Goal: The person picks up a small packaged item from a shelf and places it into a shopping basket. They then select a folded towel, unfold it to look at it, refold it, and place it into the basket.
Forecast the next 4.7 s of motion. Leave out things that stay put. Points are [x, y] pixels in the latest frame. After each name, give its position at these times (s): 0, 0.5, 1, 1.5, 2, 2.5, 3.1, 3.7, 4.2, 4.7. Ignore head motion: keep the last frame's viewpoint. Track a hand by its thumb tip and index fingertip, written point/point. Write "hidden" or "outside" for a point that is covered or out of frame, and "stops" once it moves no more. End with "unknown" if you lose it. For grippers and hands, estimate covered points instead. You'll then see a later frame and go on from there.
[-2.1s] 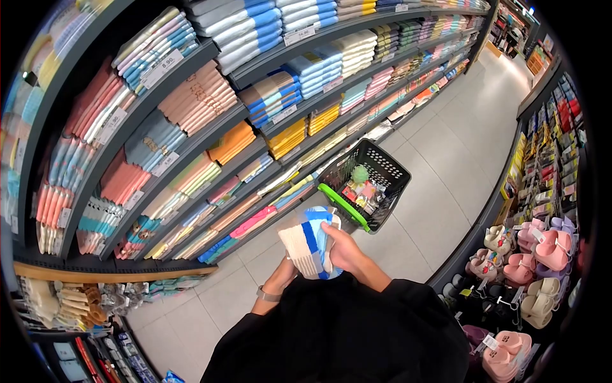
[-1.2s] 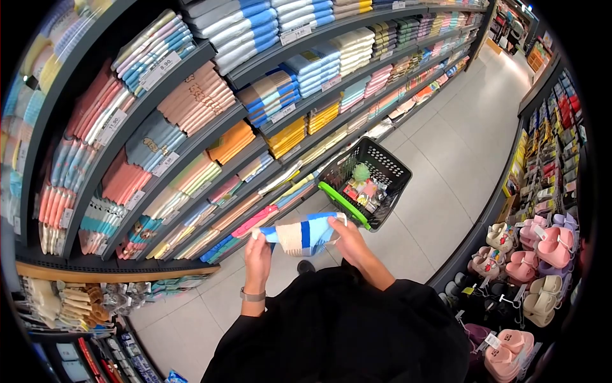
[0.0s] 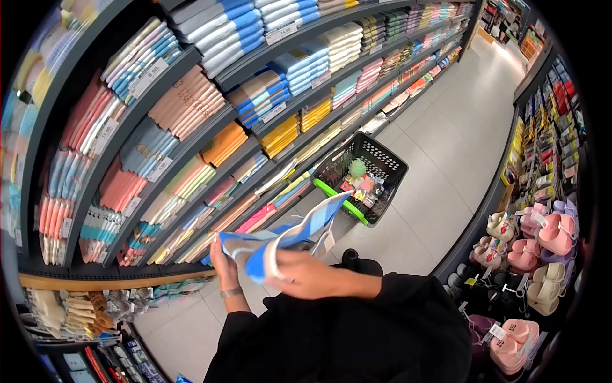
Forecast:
blue and beige checkered towel: [277, 243] [278, 256] [275, 240] [271, 220] [278, 217] [277, 248] [291, 222] [286, 231] [289, 225] [279, 222]
left hand: [217, 238]/[221, 234] [250, 257]/[254, 236] [227, 240]/[230, 231] [188, 244]/[188, 234] [173, 261]/[171, 253] [164, 279]/[162, 272] [181, 270]/[184, 272] [199, 256]/[205, 259] [156, 260]/[163, 256] [221, 246]/[229, 250]
right hand: [270, 284]/[266, 273] [275, 286]/[280, 279] [305, 248]/[307, 242] [350, 205]/[345, 198] [373, 182]/[372, 175] [366, 215]/[368, 205] [381, 168]/[382, 168] [350, 175]/[349, 184] [381, 151]/[376, 155] [335, 189]/[329, 196]

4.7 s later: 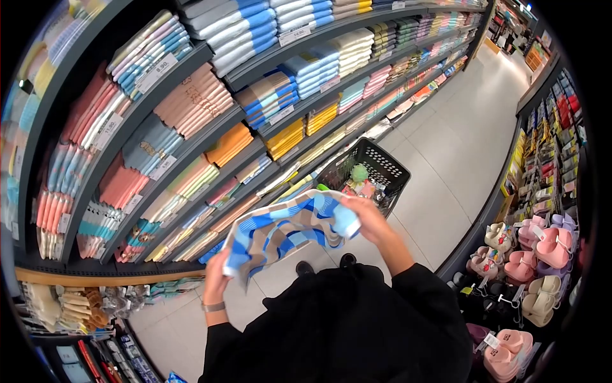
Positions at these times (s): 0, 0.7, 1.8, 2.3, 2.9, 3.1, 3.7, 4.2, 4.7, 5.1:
blue and beige checkered towel: [285, 228] [311, 227] [309, 245] [316, 229] [331, 213] [337, 219] [313, 211] [308, 200] [312, 195] [315, 198]
left hand: [224, 249]/[232, 253] [291, 234]/[293, 220] [299, 230]/[297, 231] [303, 242]/[298, 242] [270, 264]/[263, 267] [277, 290]/[267, 290] [227, 241]/[224, 229] [202, 232]/[199, 222] [216, 219]/[212, 212] [219, 210]/[218, 205]
right hand: [343, 198]/[337, 205] [310, 230]/[303, 221] [313, 238]/[311, 243] [323, 213]/[319, 215] [383, 159]/[375, 162] [387, 158]/[380, 161] [381, 165]/[374, 167] [380, 152]/[375, 149] [397, 149]/[387, 146] [402, 146]/[393, 140]

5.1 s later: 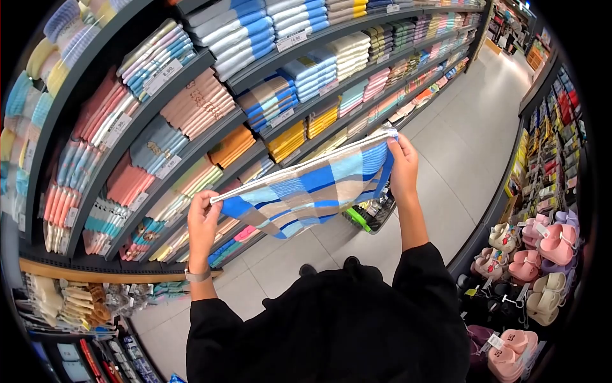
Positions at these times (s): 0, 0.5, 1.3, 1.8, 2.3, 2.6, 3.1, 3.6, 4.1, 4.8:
blue and beige checkered towel: [308, 190] [314, 228] [299, 236] [300, 221] [294, 193] [303, 206] [294, 198] [289, 207] [300, 192] [267, 226]
left hand: [219, 203]/[218, 197] [190, 258]/[188, 255] [287, 215]/[290, 212] [284, 227]/[283, 208] [288, 211]/[281, 189] [292, 216]/[286, 198] [264, 216]/[255, 215] [254, 204]/[244, 184] [292, 179]/[285, 178] [259, 168]/[255, 176]
right hand: [391, 139]/[383, 134] [422, 186]/[407, 179] [299, 218]/[290, 213] [301, 195]/[295, 192] [307, 188]/[301, 182] [307, 194]/[302, 187] [323, 177]/[320, 171] [313, 182]/[311, 174] [313, 176]/[314, 158] [292, 232]/[285, 233]

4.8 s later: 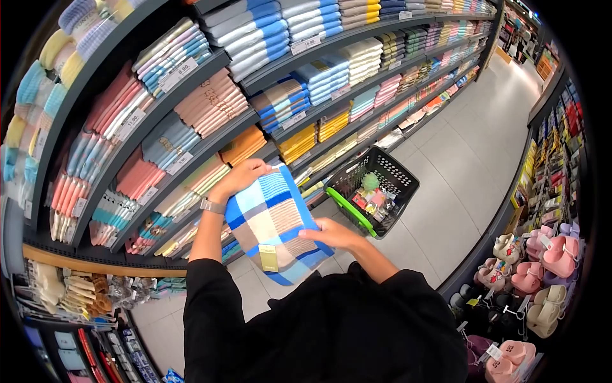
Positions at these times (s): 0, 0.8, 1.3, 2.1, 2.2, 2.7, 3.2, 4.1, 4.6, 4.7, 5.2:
blue and beige checkered towel: [275, 225] [306, 213] [308, 206] [307, 218] [306, 221] [307, 212] [325, 208] [315, 207] [317, 207] [312, 202] [338, 211]
left hand: [270, 168]/[266, 176] [277, 223]/[283, 216] [277, 218]/[273, 205] [260, 196]/[269, 199] [265, 196]/[275, 198] [260, 202]/[272, 197] [302, 189]/[302, 191] [279, 186]/[286, 190] [291, 207]/[286, 195] [291, 211]/[287, 198] [344, 259]/[350, 241]
right hand: [300, 232]/[293, 233] [334, 207]/[327, 208] [346, 202]/[342, 193] [334, 198]/[329, 192] [326, 205]/[322, 197] [322, 192]/[317, 194] [351, 177]/[339, 178] [344, 182]/[337, 180] [350, 187]/[346, 185] [355, 186]/[351, 185] [361, 213]/[345, 210]

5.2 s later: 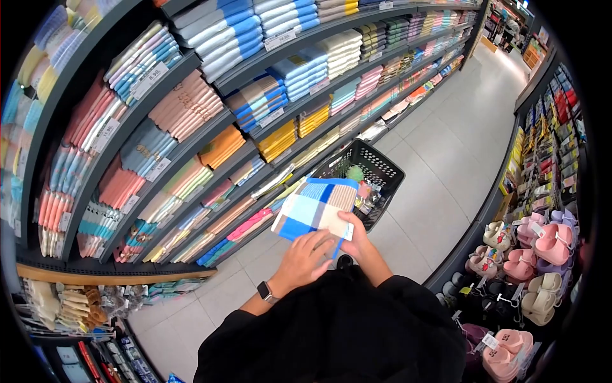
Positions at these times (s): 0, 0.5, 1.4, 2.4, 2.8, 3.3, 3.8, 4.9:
blue and beige checkered towel: [318, 211] [318, 244] [343, 215] [375, 193] [373, 199] [361, 193] [349, 209] [342, 213]
left hand: [326, 260]/[331, 242] [302, 239]/[305, 235] [333, 209]/[330, 191] [378, 162]/[376, 164] [375, 169]/[370, 166] [361, 166]/[350, 162] [341, 189]/[340, 183] [342, 184]/[340, 183]
right hand: [342, 212]/[326, 209] [344, 248]/[330, 237] [366, 204]/[360, 203] [400, 156]/[390, 166] [392, 172]/[382, 176] [374, 171]/[368, 171] [354, 195]/[355, 196] [348, 201]/[350, 200]

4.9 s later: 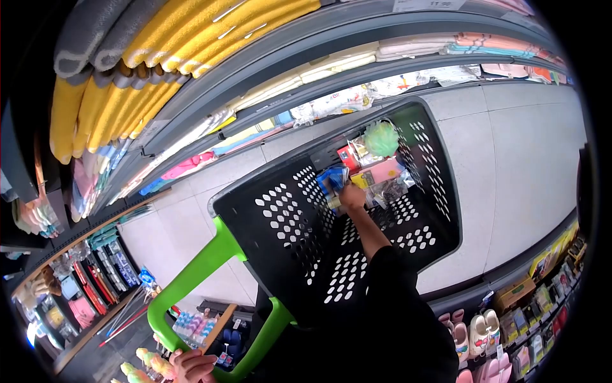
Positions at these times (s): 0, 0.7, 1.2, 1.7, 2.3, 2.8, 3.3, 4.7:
blue and beige checkered towel: [334, 185] [333, 185] [333, 182] [340, 186] [342, 180] [352, 172] stops
black shopping basket with green handle: [337, 211] [337, 207] [339, 207] [341, 205] [347, 224] [349, 230] [345, 255] [325, 278]
left hand: [207, 376]/[207, 364] [203, 379]/[206, 366] [199, 381]/[202, 367] [201, 382]/[208, 369] [209, 377]/[212, 378] outside outside outside
right hand: [344, 187]/[349, 185] [351, 185]/[352, 185] [336, 199]/[339, 195] [363, 183]/[368, 180] [342, 212]/[343, 210] outside/[240, 372] outside outside

